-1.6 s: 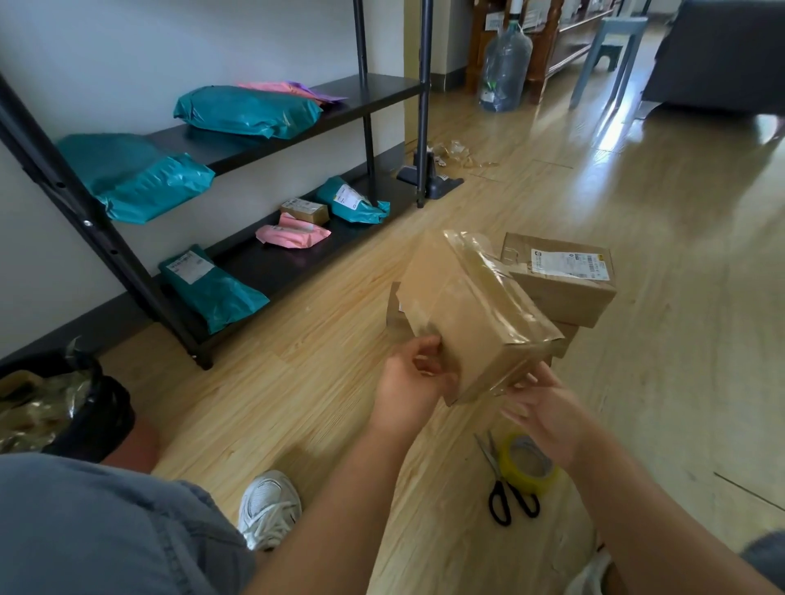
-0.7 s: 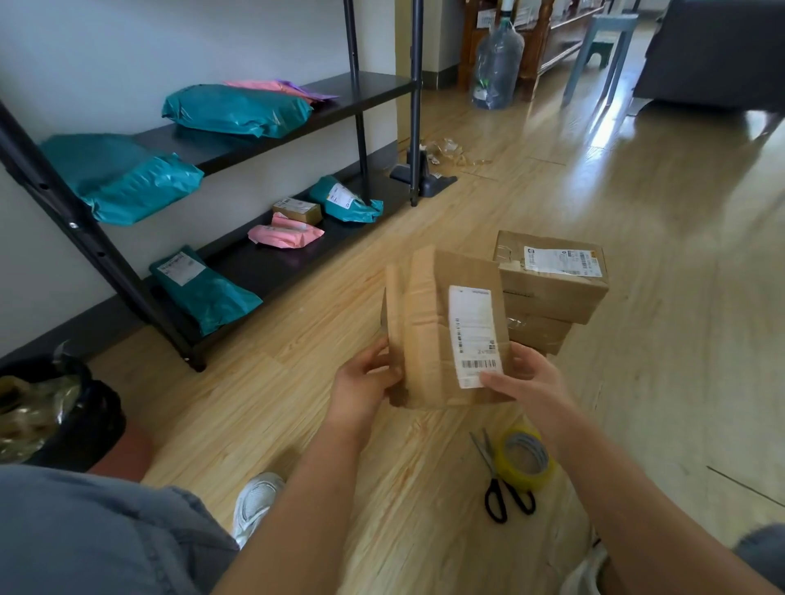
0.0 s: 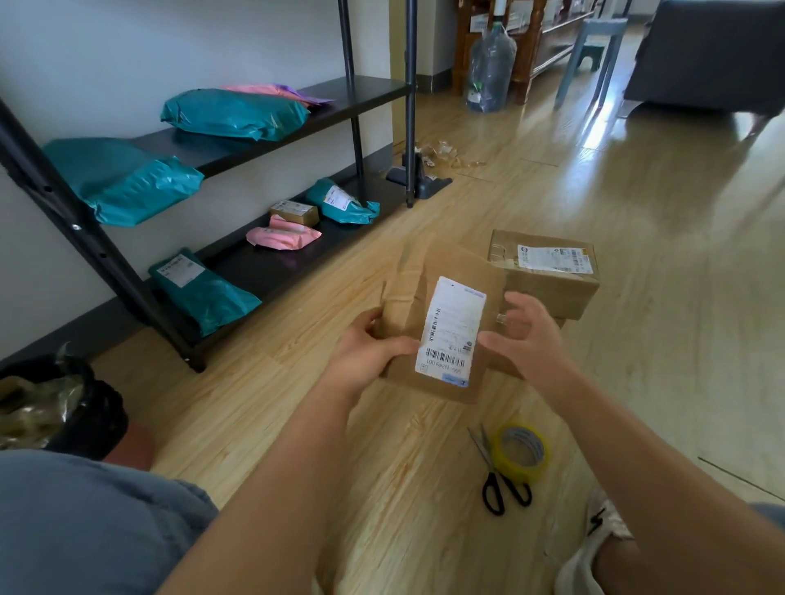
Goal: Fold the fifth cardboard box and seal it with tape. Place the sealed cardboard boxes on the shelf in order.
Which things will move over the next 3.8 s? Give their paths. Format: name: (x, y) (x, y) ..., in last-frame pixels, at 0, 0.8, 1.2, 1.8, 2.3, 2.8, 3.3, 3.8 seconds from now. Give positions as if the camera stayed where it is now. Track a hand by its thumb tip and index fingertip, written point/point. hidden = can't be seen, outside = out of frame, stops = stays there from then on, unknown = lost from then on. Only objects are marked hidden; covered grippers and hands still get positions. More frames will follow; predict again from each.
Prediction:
cardboard box with blue-marked label: (442, 319) (428, 280) (420, 199) (486, 111) outside outside outside outside
left hand: (425, 341)/(392, 307) (400, 256)/(394, 216) (386, 181)/(382, 200) (479, 121)/(469, 141) outside/(760, 44) outside outside outside
right hand: (477, 334)/(503, 293) (464, 251)/(468, 221) (453, 187)/(469, 201) (546, 93)/(536, 143) outside outside outside outside

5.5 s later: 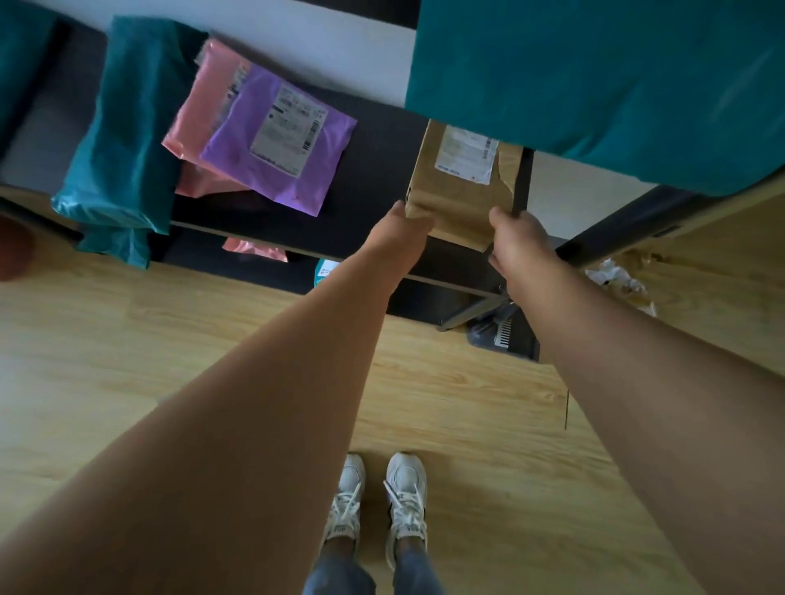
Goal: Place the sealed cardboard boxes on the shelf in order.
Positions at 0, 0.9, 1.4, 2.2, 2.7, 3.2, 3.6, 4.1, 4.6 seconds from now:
left hand: (425, 217)/(403, 211) outside outside outside outside outside unknown
right hand: (498, 211)/(508, 218) outside/(223, 577) outside outside outside outside unknown

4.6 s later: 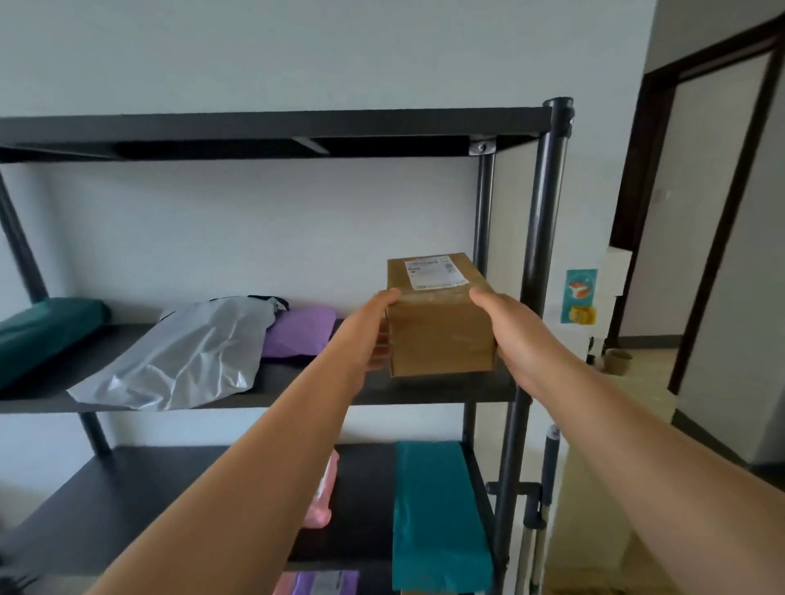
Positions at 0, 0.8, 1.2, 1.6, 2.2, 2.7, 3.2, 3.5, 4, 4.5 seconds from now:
left hand: (399, 290)/(400, 317) (419, 284)/(408, 307) (348, 344)/(350, 324) outside outside outside outside outside outside outside
right hand: (470, 282)/(458, 296) (467, 287)/(482, 279) (417, 350)/(419, 327) outside outside outside outside outside outside outside

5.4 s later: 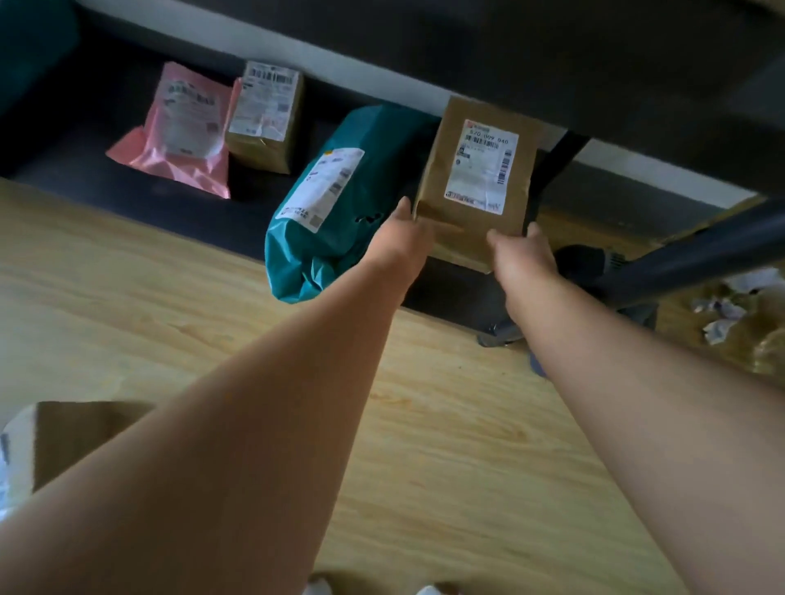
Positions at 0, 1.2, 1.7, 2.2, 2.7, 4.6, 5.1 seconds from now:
cardboard box with red-marked label: (478, 182) hidden hidden (458, 222) stops
left hand: (427, 235)/(402, 204) outside outside unknown
right hand: (495, 229)/(523, 222) outside outside unknown

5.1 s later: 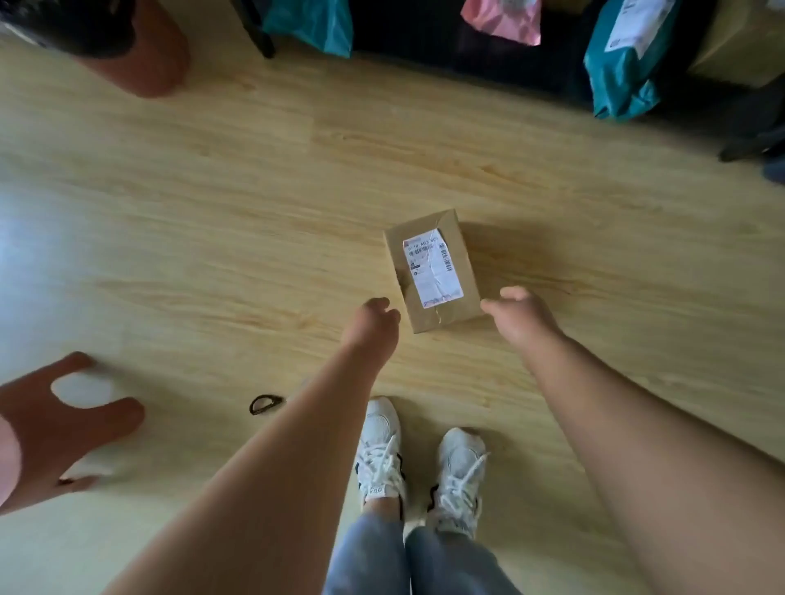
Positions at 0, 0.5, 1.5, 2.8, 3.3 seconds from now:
left hand: (387, 314)/(385, 306) (419, 306)/(410, 301) unknown
right hand: (481, 296)/(498, 286) (450, 302)/(465, 290) unknown

